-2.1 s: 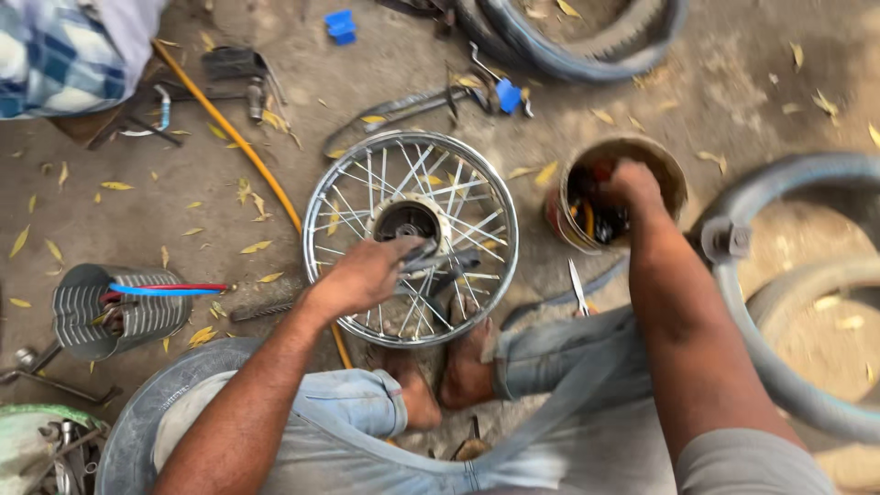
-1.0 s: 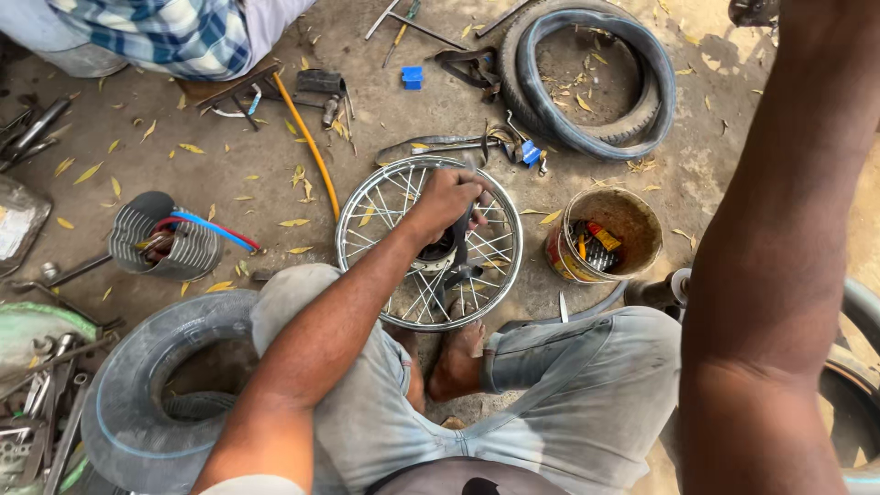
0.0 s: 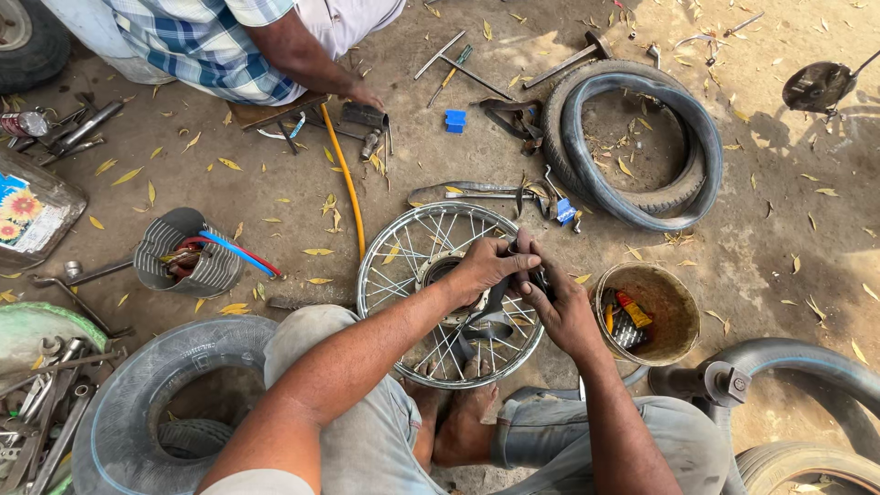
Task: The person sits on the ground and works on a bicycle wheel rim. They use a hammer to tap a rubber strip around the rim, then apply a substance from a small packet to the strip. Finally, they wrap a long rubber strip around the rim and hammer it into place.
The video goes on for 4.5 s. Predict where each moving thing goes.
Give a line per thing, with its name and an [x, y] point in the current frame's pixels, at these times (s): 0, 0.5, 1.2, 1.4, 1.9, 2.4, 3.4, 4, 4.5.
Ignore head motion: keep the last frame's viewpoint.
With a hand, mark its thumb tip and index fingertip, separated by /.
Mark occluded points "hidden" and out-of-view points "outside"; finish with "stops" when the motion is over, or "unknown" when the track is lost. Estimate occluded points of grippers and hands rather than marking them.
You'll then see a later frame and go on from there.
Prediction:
dark rubber strip: [492, 302] [492, 320] [538, 307] [533, 297] [520, 270] [497, 363] hidden [475, 375] [473, 374]
black rod wrapped in reddish sandpaper: [531, 264] [559, 266] [561, 266] [553, 268] [554, 281] [564, 305] [556, 308] [548, 323] [537, 313]
left hand: [538, 257]/[532, 266] [541, 264]/[550, 261] [542, 314]/[546, 273] [533, 314]/[545, 264] [542, 327]/[537, 268] [550, 340]/[538, 330] [521, 337]/[512, 308] [536, 354]/[533, 349] [536, 352]/[522, 350]
right hand: [525, 286]/[540, 247] [552, 289]/[565, 254] [559, 270]/[576, 253] [552, 271]/[578, 249] [556, 264]/[569, 251] [572, 297]/[588, 268] [573, 282]/[587, 279] [569, 289]/[586, 273] [536, 300]/[585, 261]

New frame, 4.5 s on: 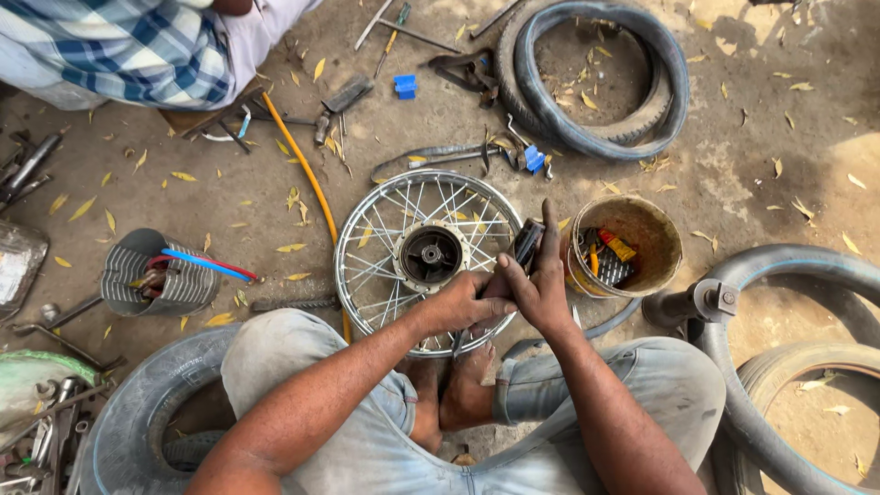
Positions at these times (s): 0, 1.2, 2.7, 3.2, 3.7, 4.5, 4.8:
dark rubber strip: [458, 341] [488, 257] [500, 269] [497, 274] [489, 262] [479, 289] [486, 286]
black rod wrapped in reddish sandpaper: [512, 268] [535, 296] [519, 286] [518, 287] [524, 287] [506, 318] [513, 302]
left hand: [516, 307]/[504, 308] [489, 257]/[498, 253] [500, 269]/[500, 277] [497, 274]/[502, 277] [487, 267]/[502, 253] [494, 283]/[505, 282] [492, 282]/[504, 279]
right hand: [507, 255]/[551, 206] [535, 265]/[546, 226] [509, 264]/[513, 260] [506, 268]/[510, 267] [512, 261]/[534, 219] [508, 257]/[531, 219] [519, 249]/[541, 214]

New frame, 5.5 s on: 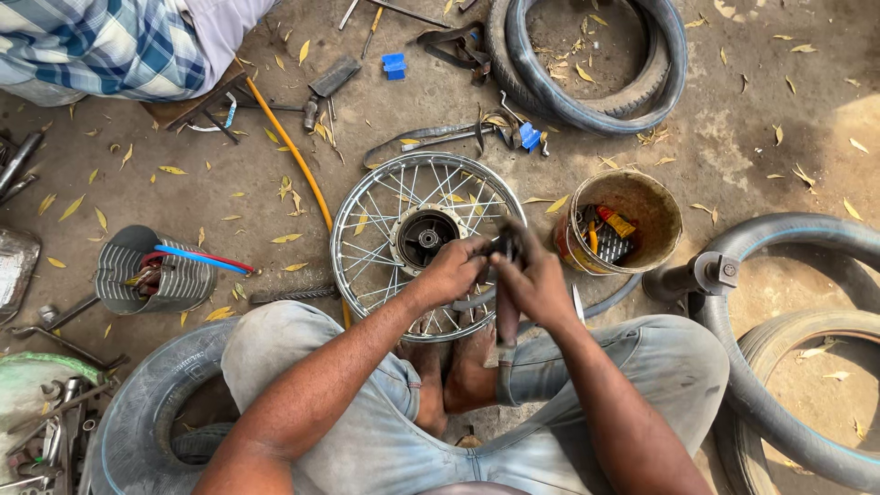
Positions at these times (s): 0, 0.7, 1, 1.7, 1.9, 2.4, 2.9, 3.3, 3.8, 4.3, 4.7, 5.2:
dark rubber strip: [484, 269] [477, 296] [490, 260] [475, 300] [493, 280] [476, 300] [491, 278] [488, 271] [483, 279] [492, 265] [486, 274] [489, 276]
black rod wrapped in reddish sandpaper: [506, 292] [503, 302] [520, 272] [501, 305] [532, 249] [500, 298] [533, 246] [526, 264] [512, 267] [525, 247] [520, 276] [509, 278]
right hand: [509, 236]/[528, 199] [505, 235]/[521, 199] [515, 235]/[536, 202] [506, 245]/[527, 213] [532, 228]/[550, 211] [503, 249]/[521, 213] [530, 223]/[548, 210] [522, 234]/[543, 203] [510, 241]/[531, 208] [519, 222]/[541, 193] [515, 237]/[532, 202] [514, 233]/[530, 201]

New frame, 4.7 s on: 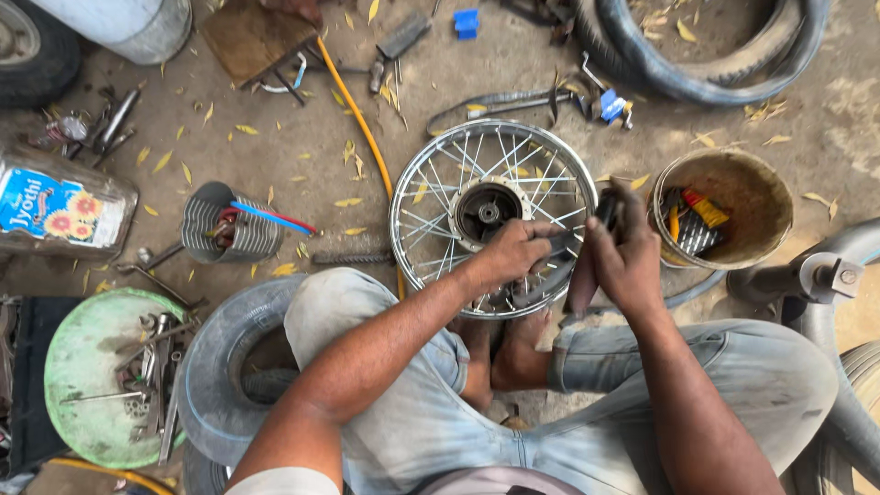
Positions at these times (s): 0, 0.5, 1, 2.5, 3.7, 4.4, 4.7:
dark rubber strip: [550, 253] [553, 255] [557, 261] [565, 237] [555, 253] [548, 261] [530, 275]
black rod wrapped in reddish sandpaper: [590, 258] [576, 260] [605, 227] [601, 236] [583, 252] [575, 259] [568, 272]
left hand: [552, 250]/[568, 245] [552, 249]/[575, 237] [551, 255]/[575, 241] [560, 239]/[579, 231] [554, 248]/[576, 236] [552, 250]/[573, 240] [552, 247]/[573, 243]
right hand: [589, 216]/[613, 177] [587, 211]/[610, 177] [598, 208]/[629, 171] [599, 200]/[620, 165] [588, 211]/[609, 179] [587, 209]/[610, 176] [579, 215]/[600, 177]

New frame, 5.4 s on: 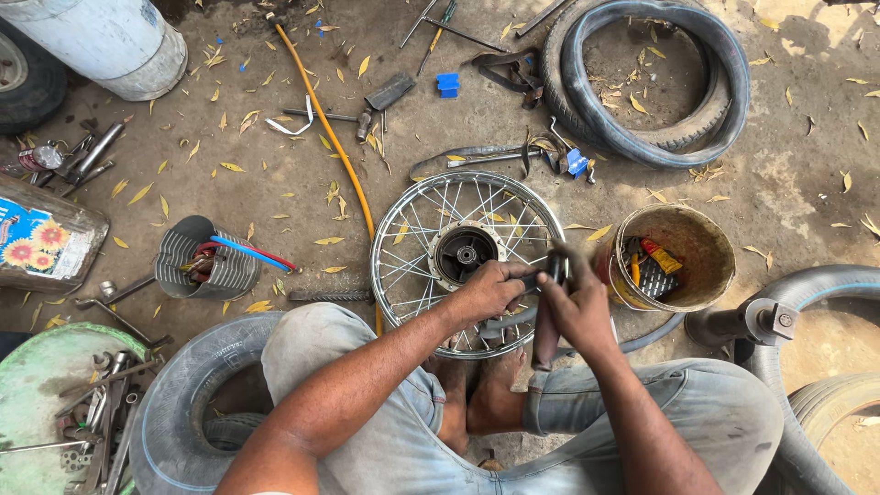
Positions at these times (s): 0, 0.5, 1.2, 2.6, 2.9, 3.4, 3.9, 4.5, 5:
dark rubber strip: [514, 313] [523, 309] [516, 306] [524, 275] [529, 285] [514, 313] [530, 299] [517, 307] [529, 306]
black rod wrapped in reddish sandpaper: [549, 313] [560, 280] [546, 295] [551, 296] [573, 274] [537, 318] [580, 267] [545, 306] [570, 273]
right hand: [554, 261]/[575, 229] [560, 252]/[584, 223] [554, 257]/[576, 228] [558, 253]/[584, 221] [569, 245]/[596, 216] [551, 270]/[570, 236] [579, 253]/[608, 226] [553, 261]/[574, 227] [567, 250]/[594, 220]

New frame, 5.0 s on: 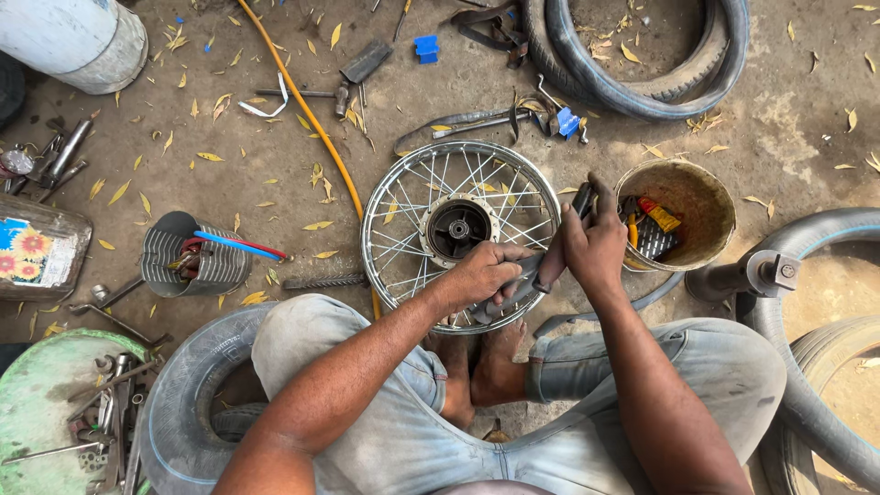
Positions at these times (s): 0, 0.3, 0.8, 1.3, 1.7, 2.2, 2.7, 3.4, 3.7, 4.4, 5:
black rod wrapped in reddish sandpaper: [562, 241] [536, 276] [561, 241] [554, 252] [554, 255] [530, 288] [550, 251] [541, 269] [532, 291] [533, 295] [562, 249]
right hand: [558, 217]/[585, 183] [537, 234]/[558, 196] [557, 217]/[584, 187] [550, 225]/[576, 188] [549, 222]/[574, 186] [538, 230]/[557, 191] [551, 220]/[575, 186] [553, 231]/[576, 199] [549, 241]/[568, 207] [542, 240]/[561, 202] [557, 226]/[585, 195]

